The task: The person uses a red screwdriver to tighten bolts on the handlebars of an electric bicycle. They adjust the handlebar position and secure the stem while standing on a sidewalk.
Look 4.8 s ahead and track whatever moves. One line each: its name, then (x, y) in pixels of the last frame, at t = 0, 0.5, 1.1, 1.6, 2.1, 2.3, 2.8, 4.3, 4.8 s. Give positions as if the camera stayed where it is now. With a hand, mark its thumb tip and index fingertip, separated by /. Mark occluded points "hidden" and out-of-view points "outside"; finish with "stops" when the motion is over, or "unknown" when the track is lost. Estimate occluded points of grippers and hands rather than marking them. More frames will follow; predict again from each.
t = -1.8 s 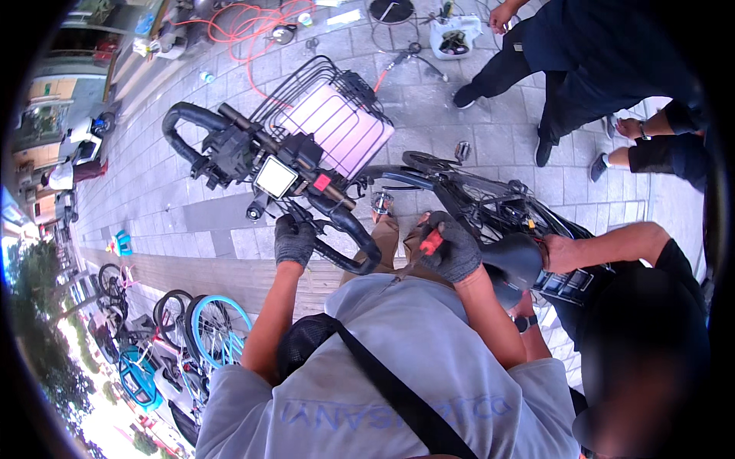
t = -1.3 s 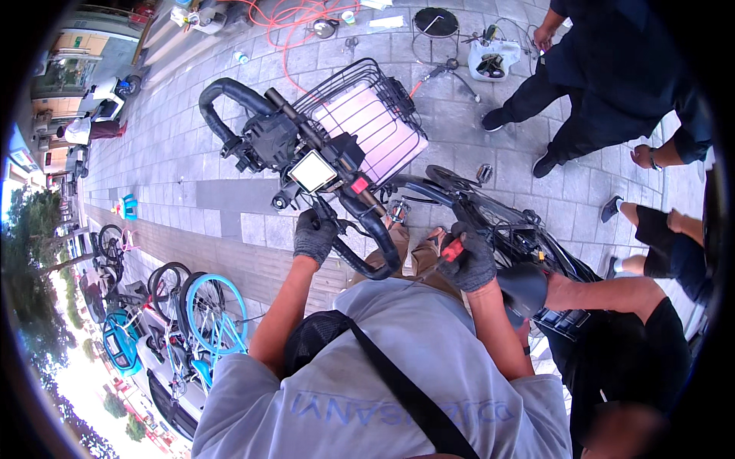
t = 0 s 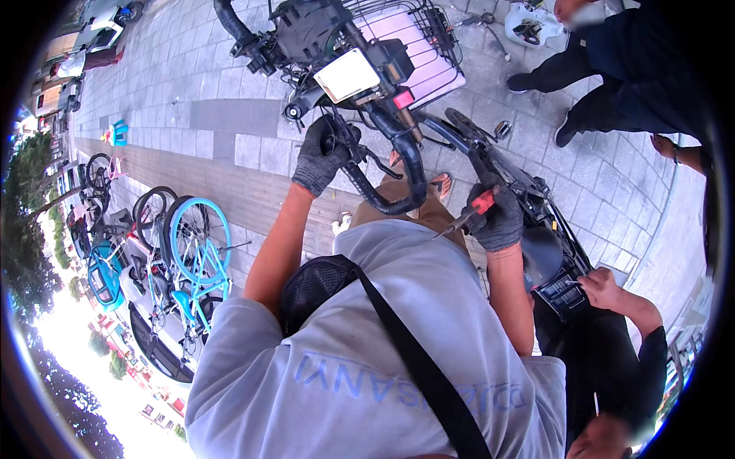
red-handled screwdriver: (471, 211) (469, 212) (468, 212) (466, 211) (460, 212) (451, 210) (452, 214) (459, 226) (441, 238)
black electric bicycle with basket: (434, 126) (436, 129) (436, 129) (437, 127) (443, 129) (462, 137) (475, 148) (462, 144) (439, 134)
left hand: (347, 147)/(333, 120) (340, 160)/(323, 139) (329, 163)/(323, 150) (332, 161)/(324, 150) (331, 147)/(319, 142) (329, 143)/(313, 140) (321, 139)/(308, 138) (312, 127)/(293, 125) (314, 121)/(299, 121)
right hand: (500, 188)/(489, 182) (497, 190)/(487, 185) (495, 186)/(485, 181) (495, 187)/(484, 182) (488, 196)/(477, 190) (484, 199)/(474, 186) (486, 202)/(477, 194) (492, 217)/(485, 208) (477, 234)/(471, 223)

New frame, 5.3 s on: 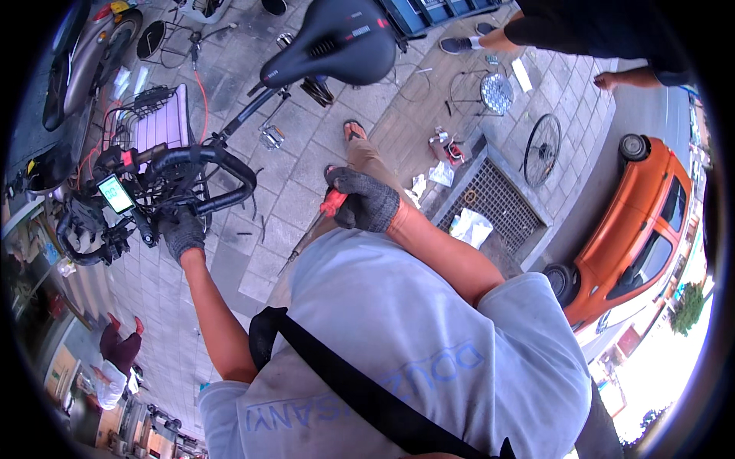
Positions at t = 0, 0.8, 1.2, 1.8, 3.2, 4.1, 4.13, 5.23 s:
red-handled screwdriver: (322, 216) (400, 224) (411, 233) (410, 241) (419, 263) (426, 262) stops
black electric bicycle with basket: (239, 120) (282, 129) stops
left hand: (182, 204)/(175, 211) (372, 284)/(353, 256) (392, 275)/(384, 264) (383, 280)/(376, 275) (405, 301)/(400, 299) (408, 299)/(396, 300) (408, 299)/(395, 300) (410, 291)/(391, 293)
right hand: (340, 180)/(333, 180) (421, 197)/(411, 198) (424, 200)/(417, 201) (433, 214)/(420, 210) (423, 231)/(423, 231) (434, 232)/(427, 231) stops

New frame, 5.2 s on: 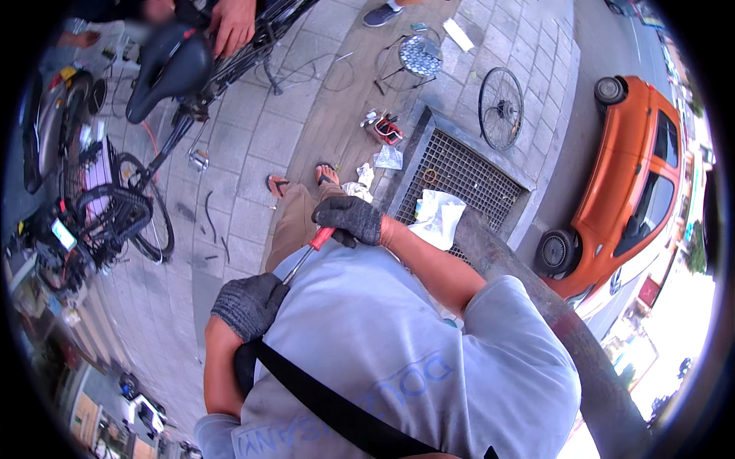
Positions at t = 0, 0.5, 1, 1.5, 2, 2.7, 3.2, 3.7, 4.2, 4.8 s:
red-handled screwdriver: (312, 248) (319, 243) (320, 240) (376, 160) (289, 240) (288, 246) (299, 245) (299, 253) (287, 272) (224, 338)
left hand: (285, 289)/(272, 294) (290, 282)/(275, 284) (291, 280)/(272, 278) (257, 280)/(252, 278) (252, 284)/(255, 279) (262, 295)/(264, 289) (278, 295)/(282, 286) (288, 301)/(291, 293) (280, 318)/(286, 310) (228, 361)/(234, 357)
right hand: (323, 217)/(317, 220) (332, 218)/(326, 218) (335, 212)/(329, 216) (393, 143)/(369, 150) (306, 207)/(303, 214) (300, 210)/(303, 214) (305, 214)/(306, 212) (301, 223)/(301, 220) (286, 241)/(294, 242) (218, 324)/(226, 316)

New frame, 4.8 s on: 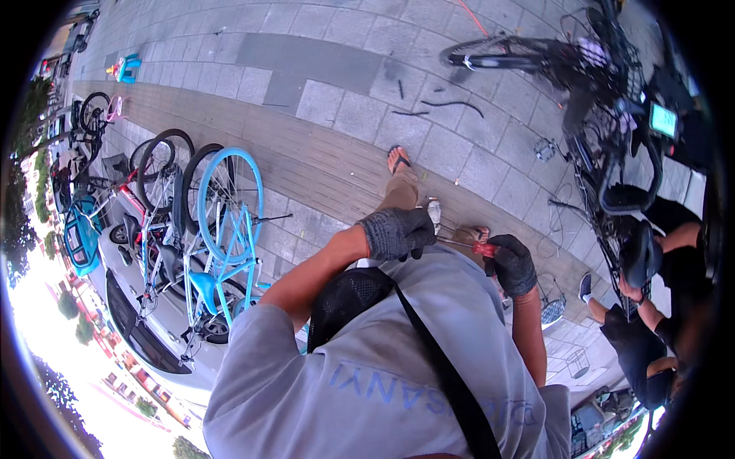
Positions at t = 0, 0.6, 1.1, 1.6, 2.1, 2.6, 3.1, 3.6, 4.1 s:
red-handled screwdriver: (473, 247) (412, 160) (423, 55) outside outside outside outside outside outside
black electric bicycle with basket: (591, 132) (591, 132) (591, 132) (591, 132) (591, 132) (581, 115) (578, 116) (588, 111) (590, 92)
left hand: (429, 238)/(424, 240) (359, 171)/(365, 168) (367, 53)/(373, 55) outside outside outside outside outside outside
right hand: (497, 249)/(488, 244) (438, 158)/(433, 151) (448, 47)/(439, 57) outside/(409, 2) outside (597, 2)/(615, 22) (629, 41)/(625, 47) (643, 54)/(642, 60) (644, 45)/(648, 51)

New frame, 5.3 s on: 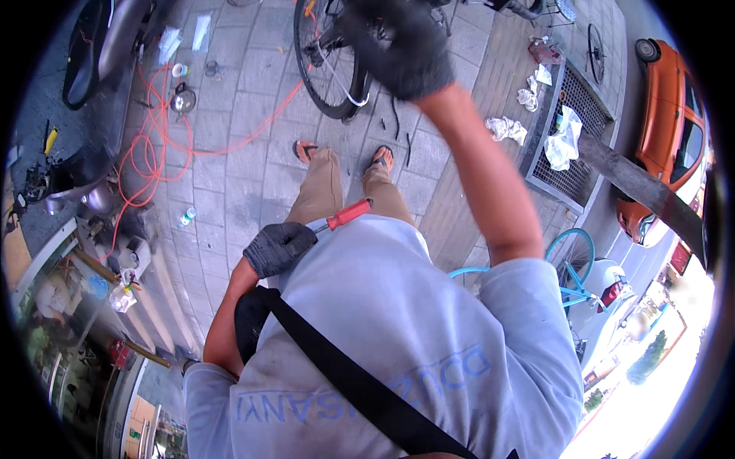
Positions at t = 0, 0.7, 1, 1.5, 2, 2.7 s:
red-handled screwdriver: (338, 219) (372, 220) (363, 231) (373, 226) (365, 216) (364, 235)
left hand: (309, 240)/(308, 241) (357, 217)/(351, 217) (357, 203)/(354, 202) (337, 221)/(342, 215) (331, 215)/(326, 214) (337, 239)/(332, 244)
right hand: (354, 30)/(355, 16) (397, 223)/(387, 216) (389, 234)/(376, 221) (394, 229)/(379, 220) (394, 227)/(381, 217) (390, 237)/(378, 230)

